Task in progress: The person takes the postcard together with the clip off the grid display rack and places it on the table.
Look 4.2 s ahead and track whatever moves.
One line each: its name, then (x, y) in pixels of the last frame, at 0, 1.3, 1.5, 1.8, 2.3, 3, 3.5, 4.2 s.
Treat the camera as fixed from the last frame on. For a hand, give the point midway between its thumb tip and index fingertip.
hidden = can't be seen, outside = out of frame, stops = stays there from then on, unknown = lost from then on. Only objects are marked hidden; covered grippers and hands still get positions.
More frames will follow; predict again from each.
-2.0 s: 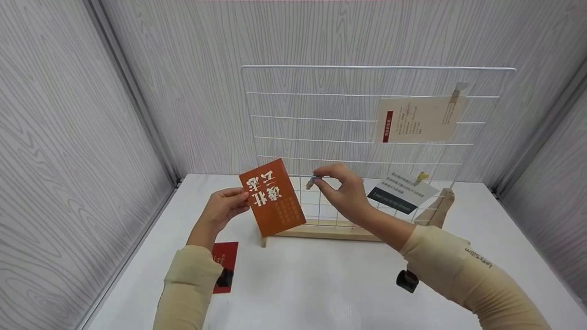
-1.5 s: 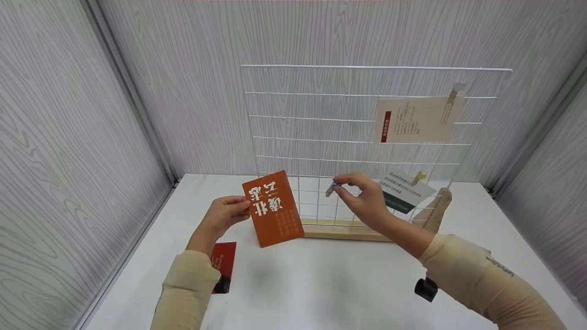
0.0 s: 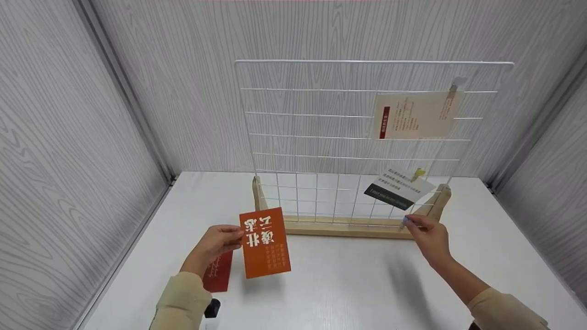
orange postcard with white characters: (265, 242) (261, 260) (260, 263) (258, 265) (256, 266) stops
wooden clip with blue top: (404, 223) (445, 260) (447, 262) (447, 265) (447, 269) (448, 275) stops
left hand: (242, 226) (238, 241) (238, 244) (238, 244) (238, 245) (236, 246) stops
right hand: (401, 215) (442, 249) (444, 252) (445, 255) (446, 258) (448, 265) stops

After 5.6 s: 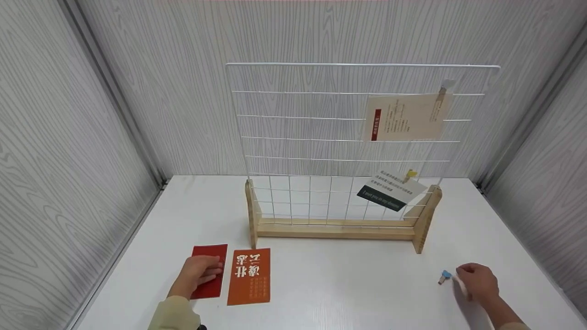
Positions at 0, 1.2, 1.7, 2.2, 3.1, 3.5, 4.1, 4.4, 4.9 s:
left hand: (214, 253) (188, 216) (203, 186) (226, 167) (269, 141) (288, 136) (317, 135) (331, 136) (350, 135)
right hand: (454, 265) (511, 229) (524, 200) (512, 174) (486, 140) (481, 126) (474, 109) (472, 100) (462, 85)

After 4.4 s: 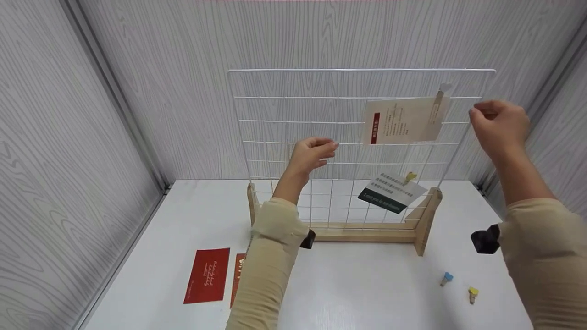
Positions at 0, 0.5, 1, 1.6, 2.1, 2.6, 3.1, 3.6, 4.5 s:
left hand: (331, 139) (350, 138) (357, 136) (359, 137) (360, 137) (361, 139) stops
right hand: (469, 103) (459, 88) (447, 81) (439, 81) stops

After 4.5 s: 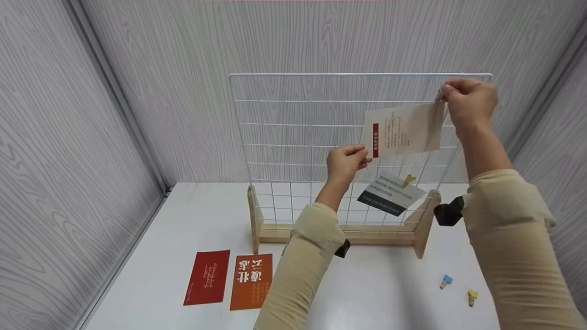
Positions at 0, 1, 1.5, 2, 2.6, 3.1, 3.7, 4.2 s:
cream postcard with red label: (403, 130) (390, 140) (379, 151) (370, 157) (363, 162) (353, 169) (345, 180) (339, 190)
wooden clip with white top: (440, 96) (449, 98) (451, 109) (453, 125) (452, 141) (450, 156) (446, 174) (445, 186)
left hand: (363, 144) (351, 152) (341, 162) (332, 168) (326, 175) (319, 183) (312, 193) (306, 202)
right hand: (436, 83) (448, 87) (450, 97) (450, 112) (447, 128) (445, 145) (442, 163) (441, 176)

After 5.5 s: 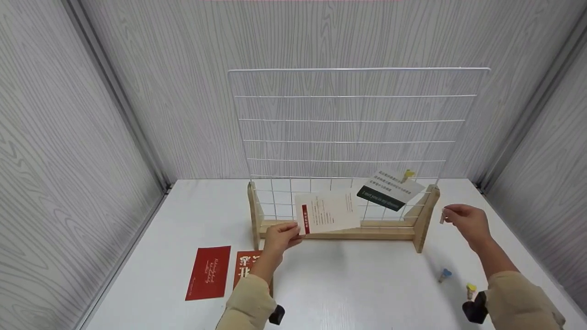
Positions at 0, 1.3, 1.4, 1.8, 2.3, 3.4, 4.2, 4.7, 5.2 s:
cream postcard with red label: (327, 212) (317, 246) (317, 249) (315, 258) (313, 261) (308, 264) (307, 264) (313, 265) (313, 265)
wooden clip with white top: (444, 216) (459, 258) (458, 261) (461, 273) (458, 280) (460, 284) stops
left hand: (296, 222) (288, 253) (287, 255) (285, 264) (283, 268) (276, 274) (275, 272) (272, 268) (264, 256)
right hand: (440, 205) (454, 246) (454, 248) (455, 261) (455, 269) (456, 272) (458, 273) (465, 271) (472, 266)

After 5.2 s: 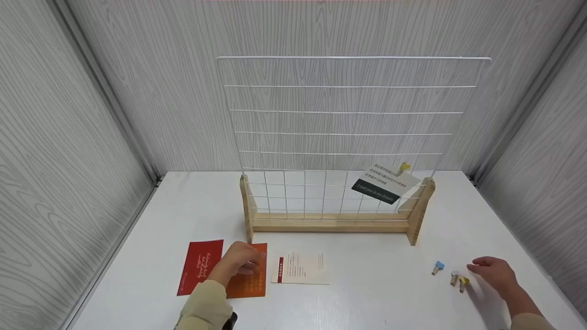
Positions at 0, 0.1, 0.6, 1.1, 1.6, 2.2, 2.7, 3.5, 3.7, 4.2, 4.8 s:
left hand: (257, 250) (258, 249) (263, 239) (275, 232) (294, 218) (310, 200) (321, 193) (336, 184) (336, 184) (340, 183) (342, 181)
right hand: (465, 259) (467, 257) (476, 240) (472, 221) (459, 192) (439, 172) (422, 166) (405, 161) (401, 160) stops

